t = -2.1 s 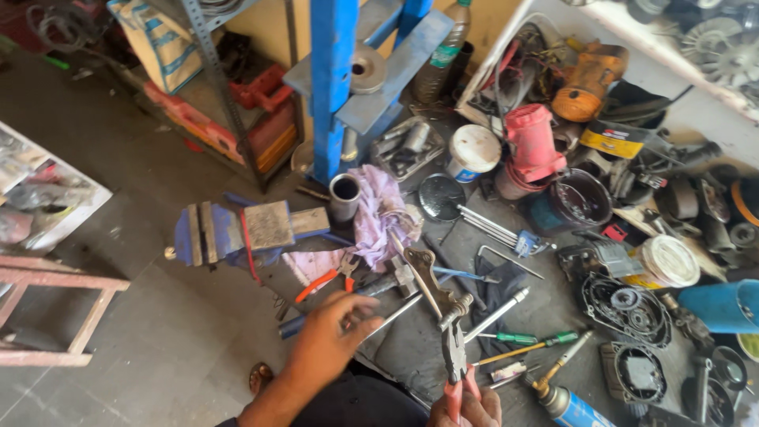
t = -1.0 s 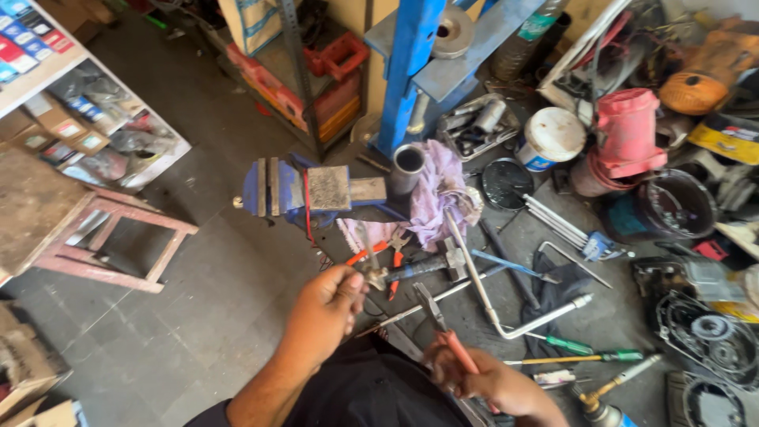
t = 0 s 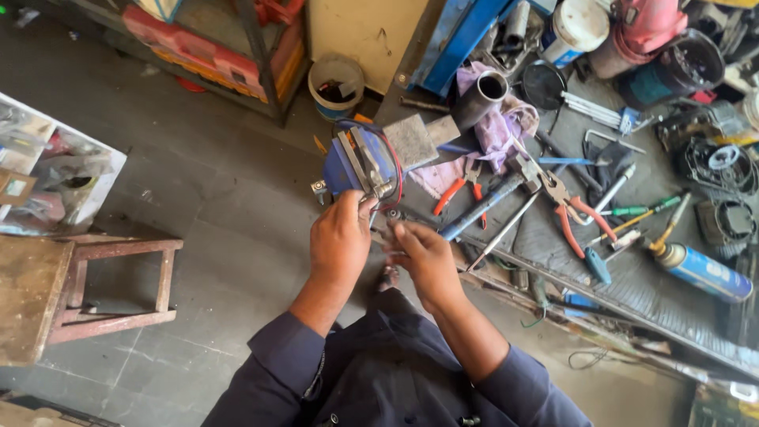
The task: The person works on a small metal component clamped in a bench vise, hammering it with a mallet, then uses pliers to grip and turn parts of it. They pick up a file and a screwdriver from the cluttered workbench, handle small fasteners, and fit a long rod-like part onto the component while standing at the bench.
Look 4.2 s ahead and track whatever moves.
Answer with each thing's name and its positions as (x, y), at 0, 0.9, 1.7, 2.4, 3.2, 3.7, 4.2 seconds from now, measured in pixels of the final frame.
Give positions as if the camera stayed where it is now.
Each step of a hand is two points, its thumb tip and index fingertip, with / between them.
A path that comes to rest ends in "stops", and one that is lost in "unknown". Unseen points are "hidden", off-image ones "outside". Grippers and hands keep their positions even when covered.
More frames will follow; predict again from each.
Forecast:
small metal lever component with pin: (379, 209) (376, 201) (376, 202) (366, 185) (388, 196) (381, 198) (384, 205)
steel handle of blue bench vise: (319, 189) (319, 189) (320, 209) stops
left hand: (372, 202)/(364, 202) (363, 205)/(362, 199) (308, 194)/(329, 214) (313, 191)/(320, 206) stops
right hand: (401, 231)/(387, 234) (379, 209)/(370, 212) (364, 214)/(364, 221) (346, 200)/(386, 166) (386, 219)/(418, 207) (356, 219)/(411, 194) (361, 218)/(408, 188)

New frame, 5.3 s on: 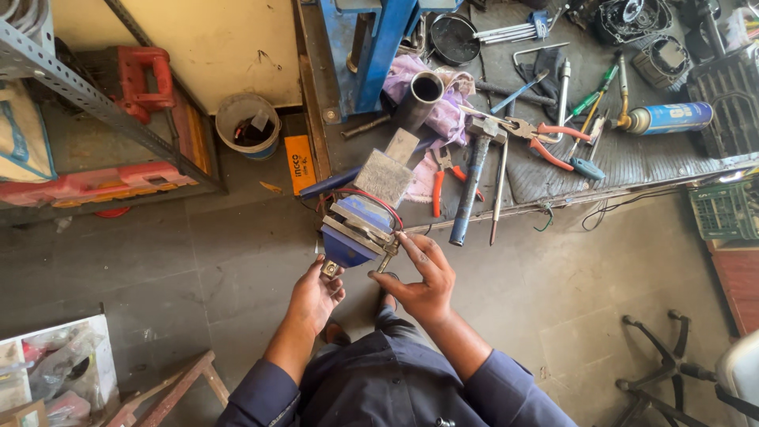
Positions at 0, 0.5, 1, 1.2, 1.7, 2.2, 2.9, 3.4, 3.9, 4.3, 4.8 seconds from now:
steel handle of blue bench vise: (330, 270) (311, 256) (376, 298) (367, 289) (325, 277) (343, 260) (368, 286) (370, 285) hidden hidden hidden
left hand: (320, 255)/(331, 262) (297, 245)/(302, 244) (375, 309)/(393, 295) (374, 310)/(379, 298) (313, 254)/(340, 263) (301, 260)/(318, 280) (435, 324)/(429, 313) (423, 317)/(417, 309) (561, 321)/(548, 290) (693, 303)/(684, 293) outside
right hand: (373, 273)/(400, 230) (369, 273)/(399, 232) (375, 275)/(400, 232) (386, 265)/(398, 233) (389, 260)/(397, 234) (403, 264)/(411, 238) (384, 314)/(397, 282) (403, 311)/(399, 275) (706, 341)/(672, 318) outside outside

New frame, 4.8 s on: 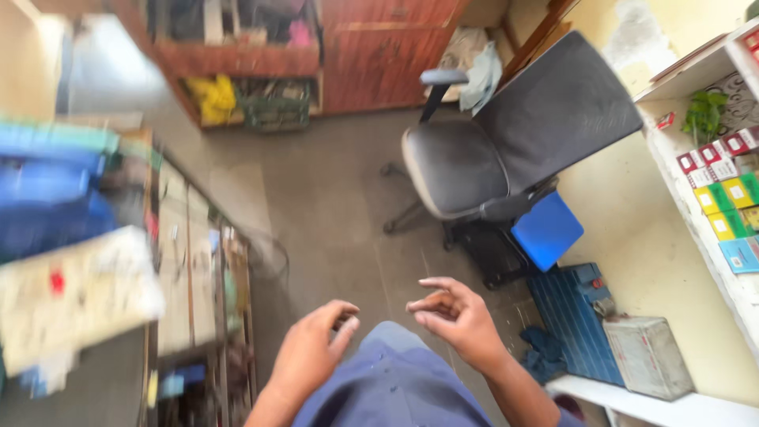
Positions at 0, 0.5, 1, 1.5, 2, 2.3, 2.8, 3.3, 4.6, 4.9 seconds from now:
small metal bolt: hidden hidden hidden outside (449, 139) (424, 244) (402, 421) hidden hidden outside
left hand: (354, 327)/(352, 316) (369, 109)/(367, 107) outside outside (461, 134)/(455, 155) (435, 245)/(422, 276) outside outside outside outside
right hand: (420, 320)/(421, 286) (430, 104)/(433, 88) outside (458, 76)/(462, 85) (429, 141)/(442, 154) (414, 234)/(422, 252) outside outside outside outside

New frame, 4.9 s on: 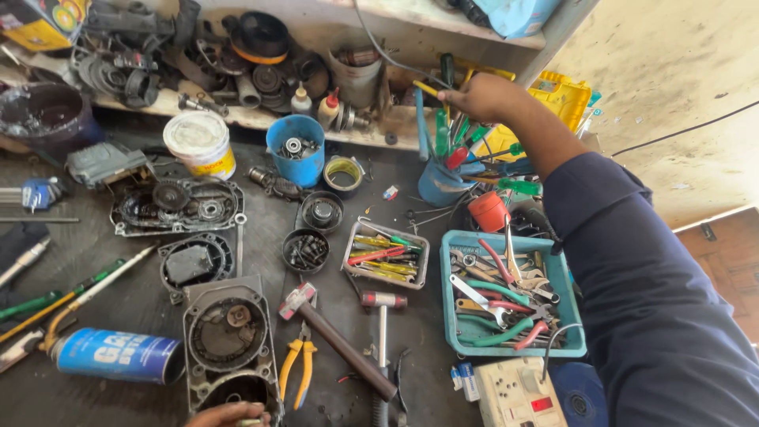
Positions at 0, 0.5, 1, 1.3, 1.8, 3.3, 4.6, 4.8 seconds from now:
small metal bolt: (249, 422) (239, 416) (216, 417) (179, 381) (162, 407) outside (172, 396) (195, 362)
yellow T-handle socket wrench, chrome shaft: (441, 95) (466, 98) (631, 132) (403, 320) (347, 370) (417, 96) stops
long yellow T-handle socket wrench, chrome shaft: hidden (463, 80) (463, 80) (463, 80) (463, 80) (475, 61) (625, 157) (468, 257)
left hand: (251, 425)/(250, 399) (238, 418)/(237, 405) (213, 424)/(221, 396) (175, 394)/(189, 375) (150, 413)/(170, 389) outside/(145, 410) (170, 402)/(180, 387) (188, 372)/(207, 350)
right hand: (442, 97)/(462, 112) (489, 97)/(491, 93) (656, 172)/(660, 172) (438, 350)/(423, 352) (391, 385)/(384, 370) (454, 42)/(443, 49) (635, 160)/(650, 158) (528, 249)/(542, 245)

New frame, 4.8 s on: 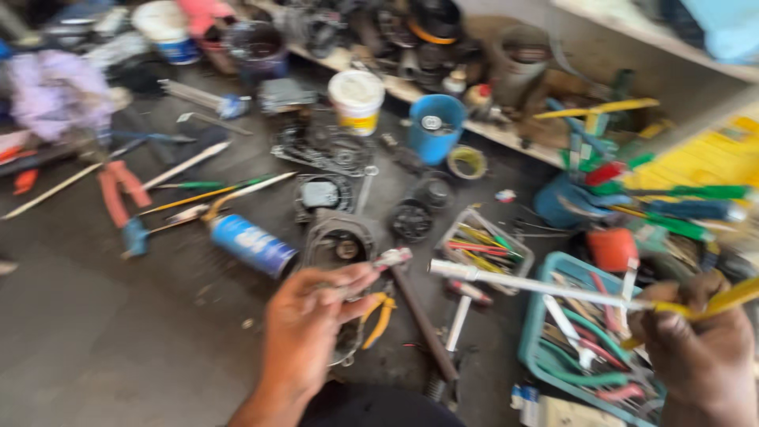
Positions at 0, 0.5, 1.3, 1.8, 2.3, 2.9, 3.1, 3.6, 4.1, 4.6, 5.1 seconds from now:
small metal bolt: (332, 292) (344, 288) (338, 321) (260, 296) hidden hidden hidden (256, 324) (246, 326) (248, 327) (269, 331)
long yellow T-handle socket wrench, chrome shaft: (605, 301) (521, 315) (542, 364) outside (575, 204) stops
yellow T-handle socket wrench, dark shaft: hidden (649, 134) (649, 134) (649, 134) (642, 130) (634, 126) (647, 135) (652, 129) (659, 109) (694, 112) outside
left hand: (328, 297)/(340, 286) (344, 290)/(353, 280) (332, 323)/(336, 312) (255, 300)/(264, 289) (247, 297)/(269, 294) (248, 298)/(271, 297) (249, 302)/(273, 302) (261, 313)/(284, 313) (248, 316)/(271, 316) (250, 331)/(264, 316) (269, 339)/(273, 323)
right hand: (676, 319)/(694, 322) (555, 329)/(572, 325) (592, 380)/(629, 388) (740, 168)/outside (662, 111)/(647, 109) (649, 136)/(649, 127) (679, 138)/(661, 126) (662, 143)/(660, 114) (666, 107)/(681, 100) (707, 111)/(714, 104) outside

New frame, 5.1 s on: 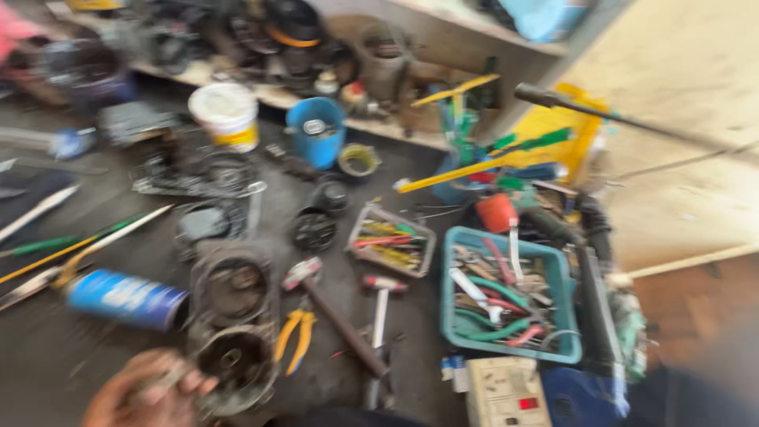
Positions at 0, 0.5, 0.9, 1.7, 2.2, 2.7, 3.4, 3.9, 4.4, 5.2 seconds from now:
small metal bolt: (164, 380) (178, 405) outside outside hidden outside outside outside outside outside
yellow T-handle socket wrench, dark shaft: (664, 130) (367, 382) outside outside outside outside outside outside outside outside
left hand: (164, 389)/(167, 370) (163, 416)/(183, 391) outside outside unknown
right hand: (684, 200)/(701, 180) (428, 389)/(424, 405) (374, 400)/(371, 412) outside outside outside outside outside outside outside

